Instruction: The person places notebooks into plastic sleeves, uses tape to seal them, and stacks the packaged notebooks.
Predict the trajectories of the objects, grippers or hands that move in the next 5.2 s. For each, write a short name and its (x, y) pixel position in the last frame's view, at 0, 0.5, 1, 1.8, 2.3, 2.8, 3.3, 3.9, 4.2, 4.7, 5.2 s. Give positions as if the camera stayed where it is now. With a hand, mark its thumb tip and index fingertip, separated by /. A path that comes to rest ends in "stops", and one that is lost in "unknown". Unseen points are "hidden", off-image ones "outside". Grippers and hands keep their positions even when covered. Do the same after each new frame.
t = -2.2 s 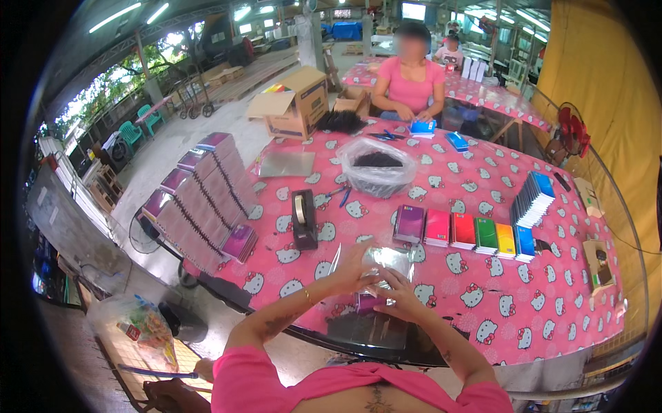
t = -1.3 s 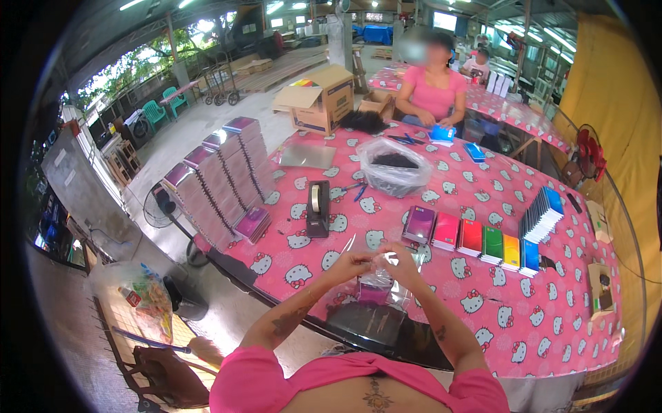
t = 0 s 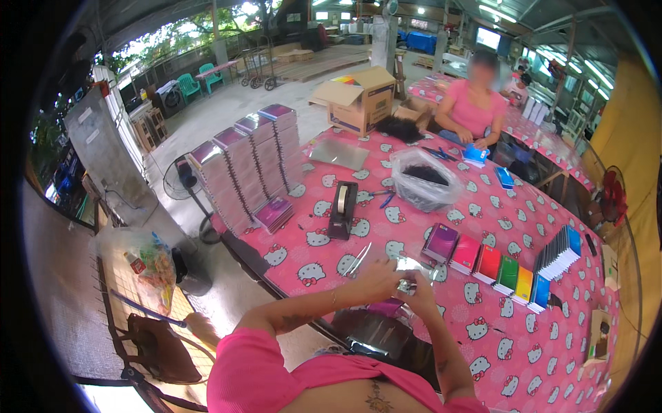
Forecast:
plastic-wrapped pack of notebooks: (389, 297) (383, 293) (382, 295) (386, 294) (287, 217) (270, 206) (276, 211) stops
bundle of assorted spiral notebooks: hidden hidden hidden hidden hidden hidden hidden (493, 338) (493, 338) (500, 338) (509, 339)
green spiral notebook: hidden hidden hidden hidden hidden hidden hidden (521, 274) (484, 340) (476, 344) hidden
red spiral notebook: hidden hidden hidden hidden hidden hidden hidden (511, 265) (511, 265) (508, 335) hidden
pink spiral notebook: hidden hidden hidden hidden hidden hidden hidden (497, 256) (497, 256) (485, 273) (475, 338)
green spiral notebook: hidden hidden hidden hidden hidden hidden hidden hidden (520, 272) (520, 272) (506, 268)
left hand: (400, 284)/(401, 272) (326, 222)/(316, 214) (321, 229)/(315, 231) (380, 269)/(385, 260) (284, 217)/(276, 217) (277, 206)/(250, 198) (480, 308)/(496, 289) (506, 306)/(511, 295) (493, 311)/(487, 307) (473, 290)/(483, 281) (492, 283)/(499, 275)
right hand: (395, 293)/(404, 275) (390, 287)/(395, 278) (392, 286)/(399, 278) (399, 297)/(420, 274) (400, 288)/(411, 271) (408, 322)/(416, 312) (523, 312)/(535, 298) (503, 338)/(504, 333) (493, 282)/(497, 270) (480, 364)/(484, 351) (518, 292)/(521, 282)

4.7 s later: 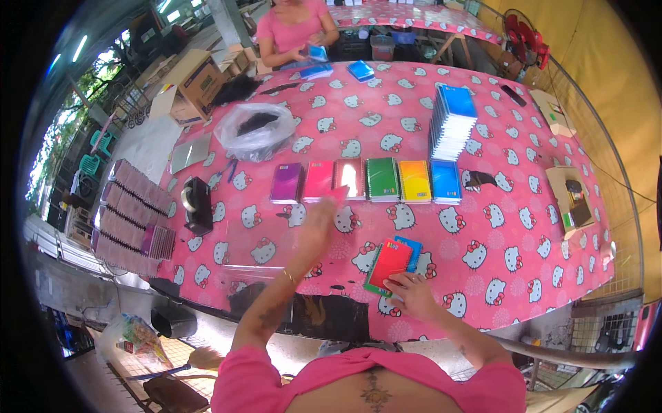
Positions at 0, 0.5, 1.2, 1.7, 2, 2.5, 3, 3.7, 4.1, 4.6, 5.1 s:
bundle of assorted spiral notebooks: (392, 265) (388, 272) (388, 272) (388, 272) (388, 272) (392, 271) (384, 270) (385, 262) (366, 304) (349, 302) (348, 295)
pink spiral notebook: (333, 198) (380, 266) hidden hidden hidden hidden hidden hidden hidden hidden hidden
yellow spiral notebook: (415, 180) (408, 176) (403, 287) (403, 287) (403, 287) (403, 287) (403, 287) hidden hidden hidden hidden
green spiral notebook: (382, 178) (373, 175) (388, 271) (388, 271) (388, 271) hidden hidden hidden hidden hidden hidden
red spiral notebook: (350, 178) (350, 178) (346, 178) (393, 205) (451, 223) (398, 257) (383, 269) hidden hidden hidden hidden
purple spiral notebook: hidden (281, 186) (281, 186) (281, 186) (290, 186) (397, 300) hidden hidden hidden hidden hidden
blue spiral notebook: (446, 180) (446, 180) (446, 180) (446, 180) (446, 180) (446, 180) (431, 183) (394, 270) hidden hidden hidden
purple spiral notebook: hidden hidden hidden hidden hidden (279, 193) (272, 191) (377, 271) (346, 326) hidden hidden
left hand: (332, 222)/(337, 207) (367, 198)/(371, 184) (351, 215)/(352, 195) (360, 214)/(367, 196) (308, 211)/(313, 191) (392, 263)/(389, 241) (276, 207)/(270, 188) (372, 252)/(368, 246) (348, 323)/(358, 314) (346, 315)/(339, 277) (348, 315)/(342, 278)
right hand: (394, 297)/(390, 282) (409, 193)/(406, 180) (381, 203)/(374, 184) (389, 215)/(401, 196) (454, 230)/(459, 220) (421, 234)/(418, 220) (447, 200)/(447, 187) (390, 260)/(391, 255) (372, 302)/(368, 296) (340, 324)/(377, 284) (338, 313)/(361, 279)

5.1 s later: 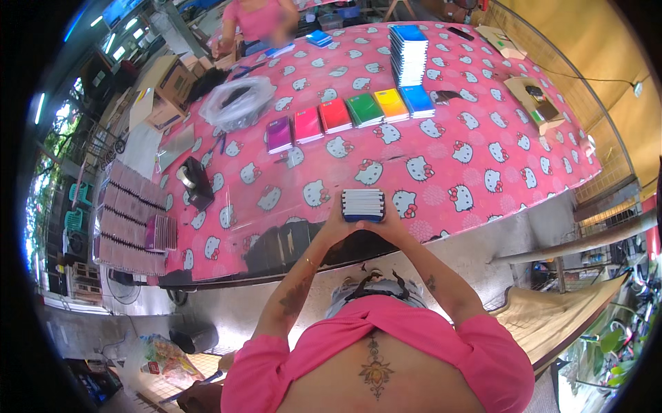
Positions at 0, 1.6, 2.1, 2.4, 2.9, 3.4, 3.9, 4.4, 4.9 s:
bundle of assorted spiral notebooks: (363, 204) (297, 223) (268, 211) stops
left hand: (368, 223)/(353, 191) (285, 211)/(282, 215) (255, 201)/(250, 215) (245, 206)/(250, 212) (238, 230)/(243, 232) (259, 263)/(257, 257) (234, 234)/(238, 232) (230, 209)/(236, 210) (264, 176)/(263, 172)
right hand: (358, 224)/(370, 186) (316, 217)/(314, 210) (283, 199)/(288, 204) (284, 199)/(290, 204) (294, 215)/(296, 215) (292, 246)/(295, 241) (297, 215)/(297, 207) (260, 241)/(255, 219) (261, 240)/(256, 220)

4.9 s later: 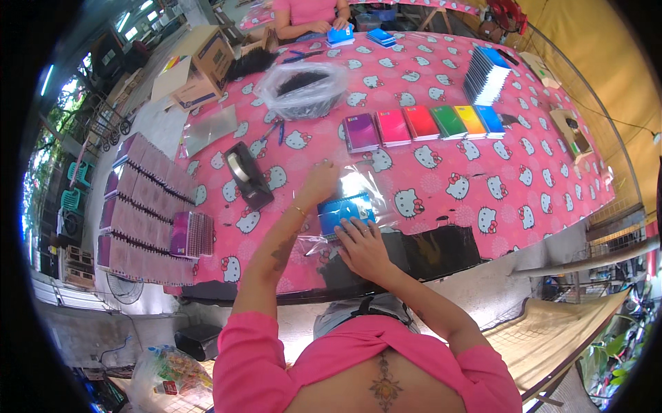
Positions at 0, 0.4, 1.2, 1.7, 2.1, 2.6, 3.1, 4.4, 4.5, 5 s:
left hand: (336, 177)/(334, 172) (340, 187)/(340, 181) (351, 220)/(352, 213) (355, 222)/(356, 210) (354, 221)/(353, 217) (350, 229)/(344, 218) (250, 187)/(251, 187) (361, 235)/(356, 222) (346, 227)/(339, 214) (253, 198)/(247, 194)
right hand: (343, 251)/(339, 229) (341, 251)/(336, 229) (349, 226)/(348, 210) (353, 204)/(347, 189) (357, 245)/(357, 219) (365, 236)/(358, 215) (368, 235)/(362, 214) (346, 198)/(343, 181) (350, 183)/(345, 182) (357, 195)/(349, 183)

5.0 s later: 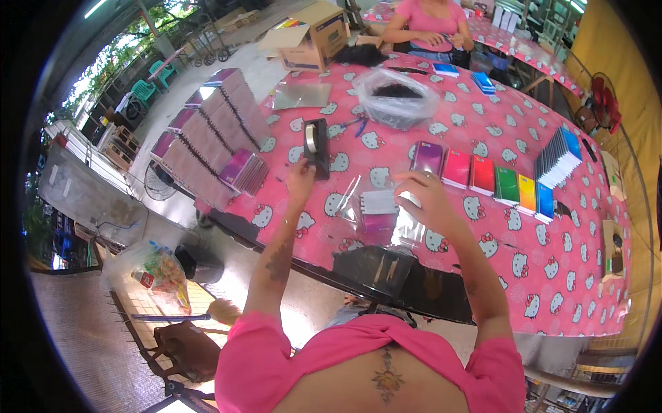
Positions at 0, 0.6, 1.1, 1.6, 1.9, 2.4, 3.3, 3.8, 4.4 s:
left hand: (314, 168)/(311, 163) (309, 180)/(309, 178) (358, 195)/(365, 186) (359, 194)/(368, 188) (385, 199)/(392, 186) (372, 194)/(372, 177) (376, 193)/(371, 187) (376, 187)/(370, 183) (307, 167)/(309, 168)
right hand: (398, 206)/(396, 194) (363, 213)/(363, 194) (376, 213)/(374, 201) (392, 225)/(396, 202) (384, 234)/(377, 212) (385, 184)/(385, 173) (384, 204)/(386, 190) (389, 201)/(396, 187) (386, 199)/(393, 187)

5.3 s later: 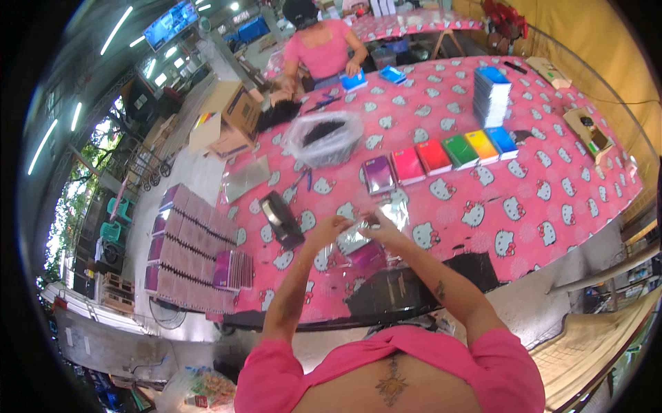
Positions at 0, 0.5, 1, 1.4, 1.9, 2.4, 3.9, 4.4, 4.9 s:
bundle of assorted spiral notebooks: (361, 248) (377, 243) (364, 229) (371, 255) (367, 265) (363, 263) (375, 259) (370, 265) (372, 257)
clear plastic wrapping sheet: (361, 244) (377, 243) (363, 227) (368, 250) (365, 260) (359, 259) (372, 253) (368, 260) (371, 253)
left hand: (352, 227)/(350, 220) (370, 244)/(348, 227) (346, 247)/(331, 240) (348, 244)/(344, 233) (289, 227)/(292, 229) (313, 245)/(313, 242) (361, 242)/(362, 233) (367, 268)/(363, 254) (367, 243)/(362, 236)
right hand: (357, 232)/(359, 214) (373, 262)/(362, 266) (366, 240)/(370, 219) (373, 242)/(369, 230) (358, 263)/(357, 254) (352, 261)/(350, 251) (366, 238)/(364, 225) (376, 260)/(371, 251) (374, 250)/(374, 230)

